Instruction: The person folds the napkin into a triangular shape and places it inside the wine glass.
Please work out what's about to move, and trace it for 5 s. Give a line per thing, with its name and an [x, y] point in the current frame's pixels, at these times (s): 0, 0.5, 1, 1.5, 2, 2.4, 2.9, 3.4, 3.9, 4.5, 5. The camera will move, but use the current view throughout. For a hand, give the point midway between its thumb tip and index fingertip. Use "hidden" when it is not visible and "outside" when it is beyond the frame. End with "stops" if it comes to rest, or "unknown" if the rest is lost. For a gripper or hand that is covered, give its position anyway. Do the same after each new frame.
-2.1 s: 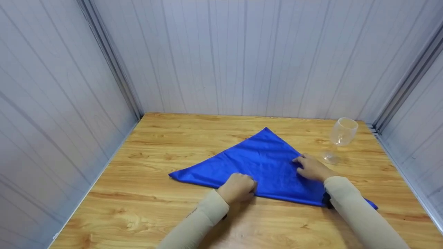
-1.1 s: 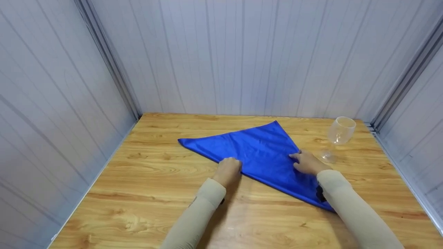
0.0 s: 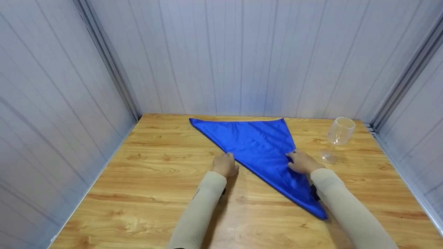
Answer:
left hand: [232, 159] [232, 156] [232, 155] [235, 158] [246, 171] [246, 171] [245, 170] [246, 171] [246, 171] [245, 166] [244, 164]
right hand: [286, 158] [285, 158] [284, 161] [284, 162] [284, 161] [285, 156] [285, 149] [285, 151] [288, 154] [290, 158] [290, 158]

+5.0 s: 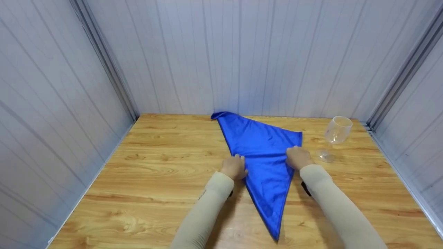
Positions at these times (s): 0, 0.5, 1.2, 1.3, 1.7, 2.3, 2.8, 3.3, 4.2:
blue satin napkin: [262, 155] [261, 157] [257, 159] [257, 159] [254, 160] stops
left hand: [242, 164] [239, 162] [233, 160] [232, 161] [229, 161] [226, 162] [226, 162] [227, 169] [230, 174]
right hand: [288, 157] [286, 159] [285, 166] [284, 167] [282, 171] [278, 171] [279, 156] stops

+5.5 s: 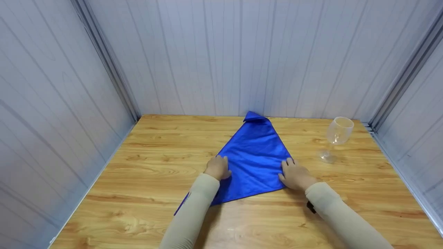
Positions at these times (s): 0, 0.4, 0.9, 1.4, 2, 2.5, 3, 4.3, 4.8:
right hand: [279, 167] [277, 171] [276, 177] [273, 181] [273, 180] [277, 156] [279, 157] [281, 165] [282, 169]

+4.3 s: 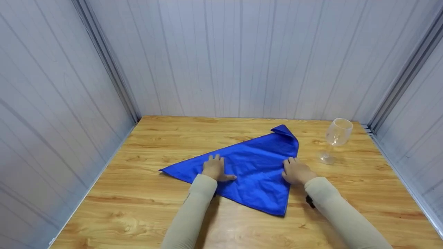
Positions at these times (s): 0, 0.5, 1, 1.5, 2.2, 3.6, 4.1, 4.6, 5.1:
left hand: [227, 167] [227, 166] [228, 164] [228, 166] [221, 183] [218, 175] [218, 180] stops
right hand: [282, 166] [282, 170] [281, 174] [282, 174] [281, 173] [281, 180] [282, 184] [284, 173] [297, 164]

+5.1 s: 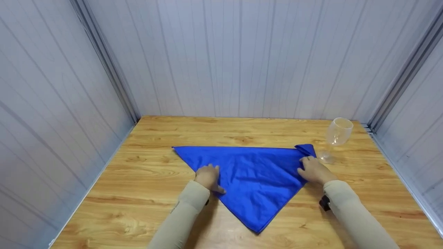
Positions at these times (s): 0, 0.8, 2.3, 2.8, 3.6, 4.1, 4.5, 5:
left hand: [219, 180] [219, 181] [246, 208] [250, 222] [248, 220] [247, 213] stops
right hand: [297, 164] [301, 166] [268, 204] [264, 215] [263, 214] [260, 220] [258, 217] [259, 215]

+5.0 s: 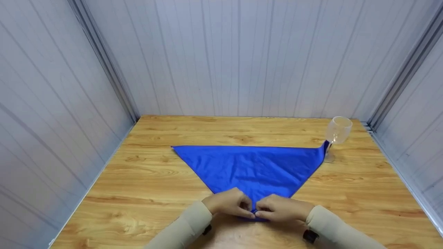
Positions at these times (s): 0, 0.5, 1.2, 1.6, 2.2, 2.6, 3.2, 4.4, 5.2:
left hand: [249, 215] [247, 217] [248, 214] [248, 210] [248, 210] [246, 208] [245, 207] [247, 207] [243, 201]
right hand: [258, 214] [257, 215] [255, 212] [256, 216] [256, 213] [257, 209] [257, 206] [257, 204] [259, 209]

